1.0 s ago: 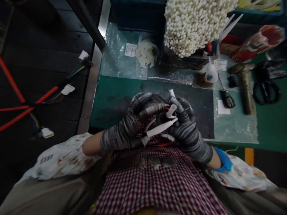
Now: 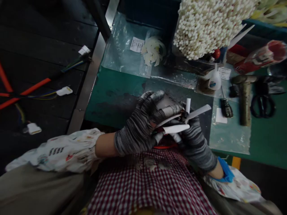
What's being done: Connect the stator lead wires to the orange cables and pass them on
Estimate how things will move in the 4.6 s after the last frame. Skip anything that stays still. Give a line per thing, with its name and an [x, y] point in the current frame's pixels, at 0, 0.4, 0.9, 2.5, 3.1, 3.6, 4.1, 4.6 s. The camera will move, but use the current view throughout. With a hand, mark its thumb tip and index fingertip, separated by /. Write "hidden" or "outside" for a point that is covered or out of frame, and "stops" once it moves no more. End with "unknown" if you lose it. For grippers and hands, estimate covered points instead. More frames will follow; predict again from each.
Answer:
stator with white sleeves and orange cable: [170, 116] [147, 101] [138, 90] [139, 95] [137, 97] [138, 96] [137, 95] [139, 94]
white cable tie: hidden hidden hidden [148, 122] [145, 102] [143, 114] hidden hidden
left hand: [164, 127]/[181, 110] [147, 114]/[153, 82] unknown
right hand: [171, 129]/[170, 113] [150, 107]/[148, 92] [149, 98]/[143, 99] [154, 132]/[147, 125] [144, 96]/[139, 97] [142, 110]/[140, 108] [130, 104]/[133, 105] [144, 97]/[154, 75]

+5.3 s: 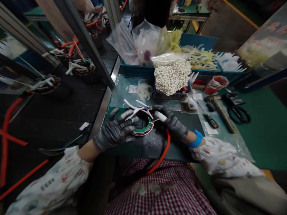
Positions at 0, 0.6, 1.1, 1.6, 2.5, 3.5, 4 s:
white cable tie: [157, 120] [158, 106] [156, 107] stops
white cable tie: hidden hidden [172, 121] [156, 140] [147, 134] [146, 125] [149, 134]
left hand: [134, 133]/[134, 129] [146, 131]/[144, 130] [144, 132]/[141, 127] [147, 132]/[143, 130] [147, 133]/[145, 129] [145, 131]/[145, 130] [138, 121]/[139, 111]
right hand: [151, 115]/[149, 111] [161, 91]/[163, 87] [189, 102]/[194, 104] [171, 147]/[164, 150] [146, 126]/[144, 124] [142, 118]/[139, 120] [189, 103]/[193, 103]

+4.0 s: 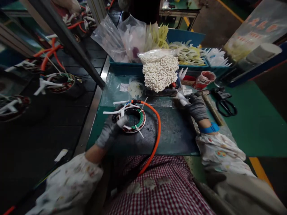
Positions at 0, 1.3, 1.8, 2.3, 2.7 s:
stator with white sleeves and orange cable: [133, 119] hidden [146, 126] [154, 120] [156, 118]
small white glue bottle: [182, 99] [153, 147] [165, 139] [176, 129] [174, 126]
white cable tie: [139, 131] hidden [154, 156] [161, 148] [165, 145]
right hand: [180, 99]/[184, 99] [147, 149]/[144, 142] [160, 138]/[161, 135] [167, 128]/[172, 130] [167, 124]/[169, 125]

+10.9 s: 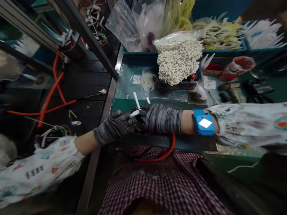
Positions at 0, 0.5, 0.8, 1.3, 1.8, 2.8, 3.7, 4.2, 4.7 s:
curved green circuit board: hidden hidden hidden [164, 110] [164, 110] [167, 131] [158, 122] [149, 126] [174, 115]
left hand: [128, 124]/[134, 124] [131, 122]/[135, 125] [131, 121]/[133, 124] [153, 128]/[155, 114] [162, 114]/[164, 110] unknown

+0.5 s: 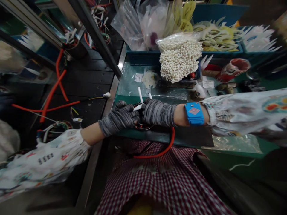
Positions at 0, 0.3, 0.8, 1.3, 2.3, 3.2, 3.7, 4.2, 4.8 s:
curved green circuit board: hidden hidden [165, 106] [165, 106] [168, 122] [160, 114] [151, 117] [175, 108] [154, 116]
left hand: [133, 117]/[137, 120] [133, 116]/[134, 120] [154, 122]/[156, 110] [162, 110]/[164, 106] unknown

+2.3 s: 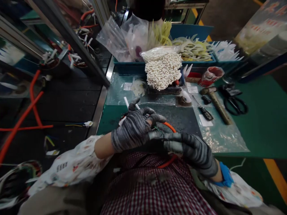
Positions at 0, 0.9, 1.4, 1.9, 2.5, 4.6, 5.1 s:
stator with white sleeves and orange cable: hidden [133, 126] [133, 126] [133, 126] [133, 126] [142, 133] [142, 133]
curved green circuit board: [157, 131] [147, 123] [139, 128] [163, 116] [142, 125] hidden hidden
right hand: [166, 145]/[157, 138] [148, 136]/[144, 127] [136, 140]/[132, 132] [166, 121]/[160, 118] [142, 134]/[139, 124] [152, 144]/[147, 137] [149, 143]/[152, 118]

